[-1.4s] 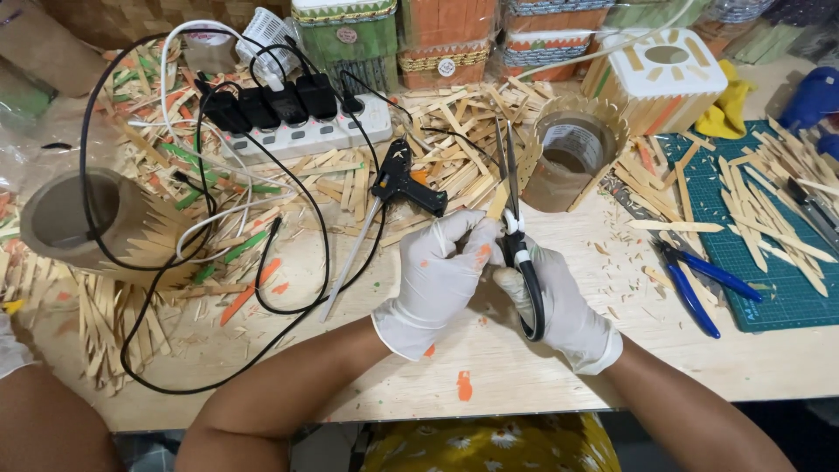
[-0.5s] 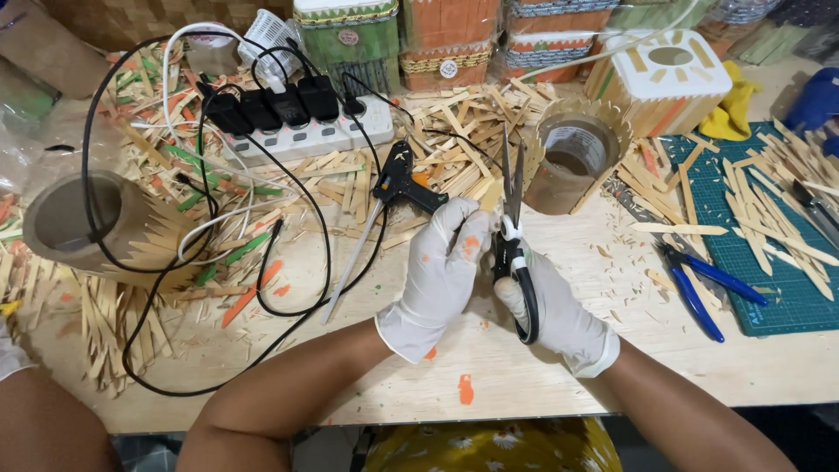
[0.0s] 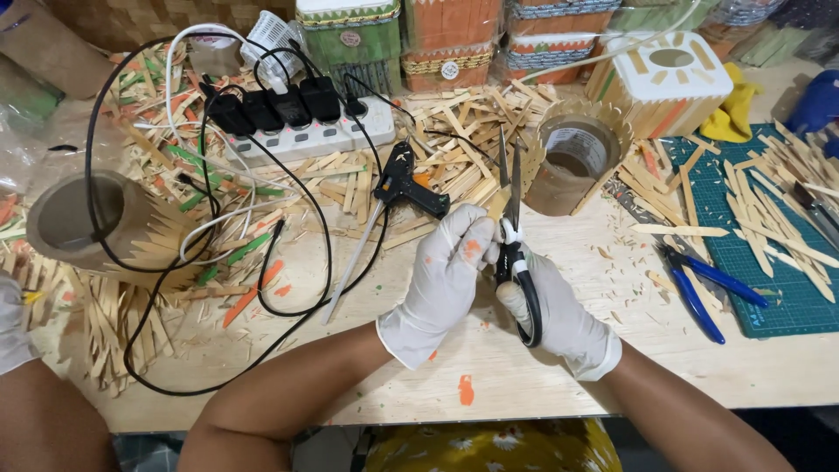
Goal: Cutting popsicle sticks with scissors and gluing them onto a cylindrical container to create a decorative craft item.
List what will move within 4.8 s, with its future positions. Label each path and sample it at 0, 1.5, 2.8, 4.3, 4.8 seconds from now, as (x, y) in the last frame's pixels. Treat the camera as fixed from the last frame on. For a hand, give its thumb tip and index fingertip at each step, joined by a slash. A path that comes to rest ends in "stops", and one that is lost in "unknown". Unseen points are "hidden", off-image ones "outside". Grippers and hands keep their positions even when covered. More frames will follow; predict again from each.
black and white scissors: (511, 241) (578, 199) (509, 232) (523, 213) (512, 232)
wooden popsicle stick: (494, 208) (486, 214) (487, 207) (470, 201) (495, 208)
left hand: (490, 219)/(500, 243) (497, 222)/(484, 183) (490, 218)/(492, 233) (462, 194)/(491, 214) (487, 217)/(489, 218)
right hand: (487, 275)/(478, 256) (513, 232)/(537, 217) (484, 270)/(492, 263) (503, 248)/(505, 263) (482, 273)/(487, 265)

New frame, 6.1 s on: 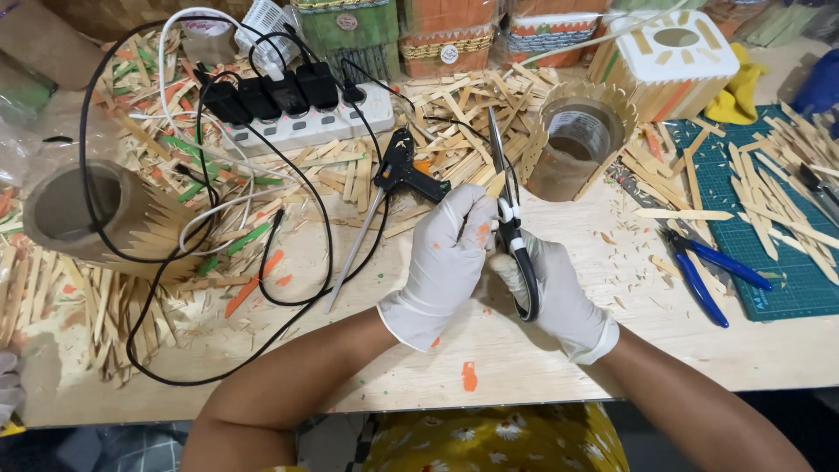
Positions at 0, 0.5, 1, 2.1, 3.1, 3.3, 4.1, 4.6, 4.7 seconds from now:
black and white scissors: (510, 218) (562, 181) (542, 207) (524, 218) (511, 223) stops
wooden popsicle stick: (492, 193) (476, 211) (483, 207) (507, 109) (523, 129) (522, 129) (500, 132) (475, 128) (477, 130)
left hand: (490, 204)/(495, 213) (492, 174)/(494, 167) (493, 187)/(488, 178) (498, 186)/(487, 174) (497, 200)/(492, 193) (497, 199)/(492, 192) (501, 207)/(490, 194) (493, 205)/(484, 202) (492, 207)/(483, 204)
right hand: (492, 256)/(500, 265) (524, 220)/(513, 237) (480, 249)/(499, 231) (487, 263)/(489, 250) (487, 269)/(496, 256) (489, 271)/(495, 256) (487, 265)/(491, 250) (479, 270)/(499, 246) (478, 272)/(502, 244)

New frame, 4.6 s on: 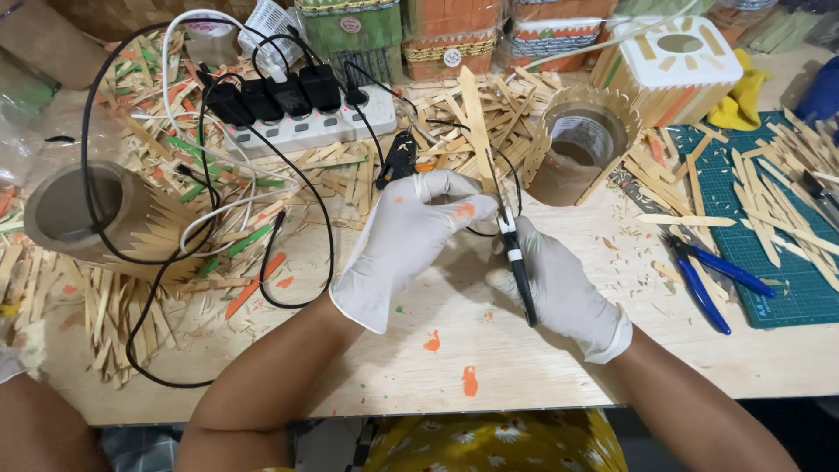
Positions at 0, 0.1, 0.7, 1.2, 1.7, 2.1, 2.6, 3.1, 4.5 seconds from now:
black and white scissors: (507, 226) (508, 224) (505, 220) (594, 192) (467, 212) (514, 216) (509, 222) stops
wooden popsicle stick: (478, 131) (481, 133) (467, 149) (519, 174) (370, 89) (505, 123) (529, 128) (523, 132) (513, 129)
left hand: (495, 208)/(487, 205) (495, 210)/(486, 207) (491, 213)/(483, 203) (518, 229)/(504, 217) (442, 157)/(418, 157) (503, 195)/(486, 183) (503, 203)/(490, 192) (500, 205)/(491, 198) (504, 210)/(494, 197)
right hand: (481, 273)/(500, 249) (480, 275)/(504, 247) (478, 271)/(517, 244) (520, 225)/(531, 211) (488, 250)/(500, 225) (489, 264)/(493, 240) (493, 276)/(495, 248) (487, 279)/(499, 259) (487, 255)/(504, 258)

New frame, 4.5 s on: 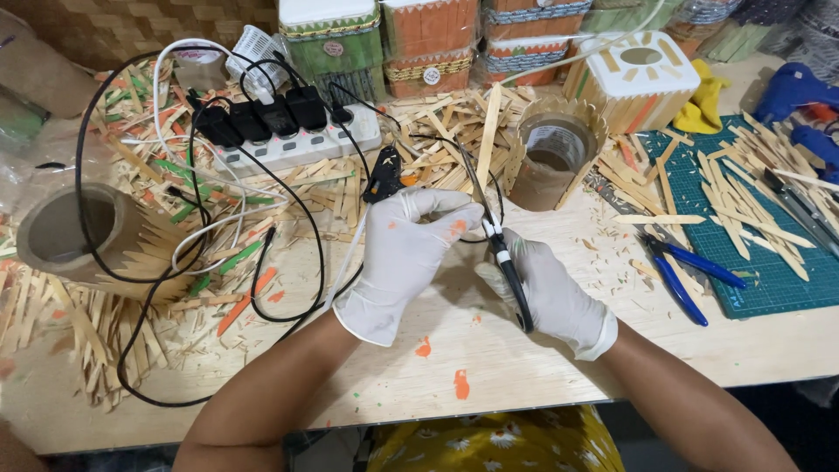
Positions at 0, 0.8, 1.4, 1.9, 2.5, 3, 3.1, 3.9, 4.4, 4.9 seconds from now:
wooden popsicle stick: (488, 140) (496, 137) (505, 144) (498, 150) (495, 147) (487, 148) (489, 150) (495, 174) (489, 176) (484, 184)
left hand: (484, 216)/(474, 204) (474, 205)/(466, 200) (479, 215)/(472, 206) (479, 216)/(472, 213) (477, 215)/(471, 209) (465, 203)/(458, 200) (458, 201)/(453, 198) (465, 195)/(468, 194) (479, 198)/(472, 201) (474, 206)/(470, 208)
right hand: (470, 259)/(488, 262) (484, 284)/(481, 262) (481, 280)/(486, 263) (477, 276)/(486, 266) (472, 266)/(488, 268) (469, 275)/(487, 259) (471, 284)/(489, 260) (477, 260)/(494, 251) stops

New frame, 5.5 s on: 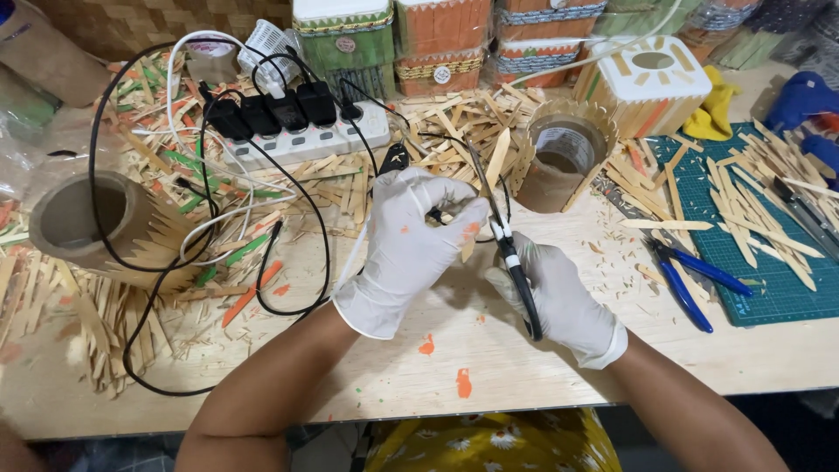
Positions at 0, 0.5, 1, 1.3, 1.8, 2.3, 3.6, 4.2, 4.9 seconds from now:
wooden popsicle stick: (488, 187) (487, 183) (493, 197) (490, 200) (490, 204) (476, 183) (480, 224) (483, 232) (479, 223)
left hand: (483, 206)/(473, 203) (476, 201)/(471, 201) (480, 210)/(478, 209) (481, 212)/(481, 212) (481, 216)/(478, 215) (463, 195)/(460, 200) (494, 216)/(482, 199) (498, 222)/(487, 207) (487, 213)/(480, 205)
right hand: (474, 263)/(500, 267) (480, 274)/(489, 255) (485, 280)/(494, 263) (475, 270)/(496, 266) (471, 270)/(498, 270) (472, 280)/(492, 260) (478, 268)/(493, 249) (486, 274)/(507, 263) (491, 288)/(496, 265)

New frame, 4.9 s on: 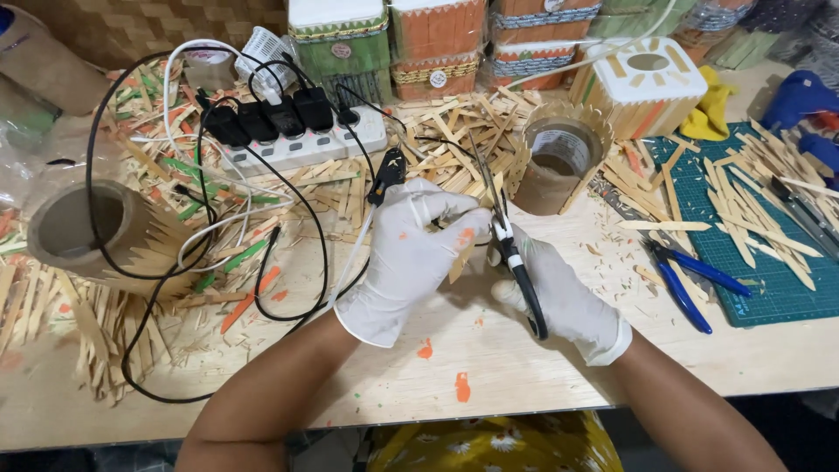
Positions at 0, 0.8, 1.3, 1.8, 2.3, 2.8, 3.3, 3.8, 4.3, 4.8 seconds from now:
black and white scissors: (503, 231) (502, 231) (501, 230) (561, 190) (526, 222) (610, 204) (544, 208) (515, 222) (507, 225) (505, 231)
wooden popsicle stick: (477, 227) (477, 226) (476, 229) (455, 199) (479, 212) (504, 178) (458, 157) (504, 187) (497, 188) (494, 195)
left hand: (485, 216)/(478, 208) (484, 217)/(473, 220) (487, 217)/(478, 212) (452, 196)/(449, 191) (475, 228)/(472, 205) (488, 211)/(466, 178) (482, 201)/(485, 190) (495, 226)/(491, 213) (492, 200)/(477, 192) (496, 219)/(485, 209)
right hand: (489, 292)/(495, 268) (475, 278)/(506, 262) (484, 276)/(506, 265) (505, 233)/(522, 222) (488, 255)/(505, 237) (529, 214)/(559, 210) (496, 240)/(511, 232) (482, 259)/(491, 251) (475, 259)/(492, 254) (471, 268)/(489, 259)

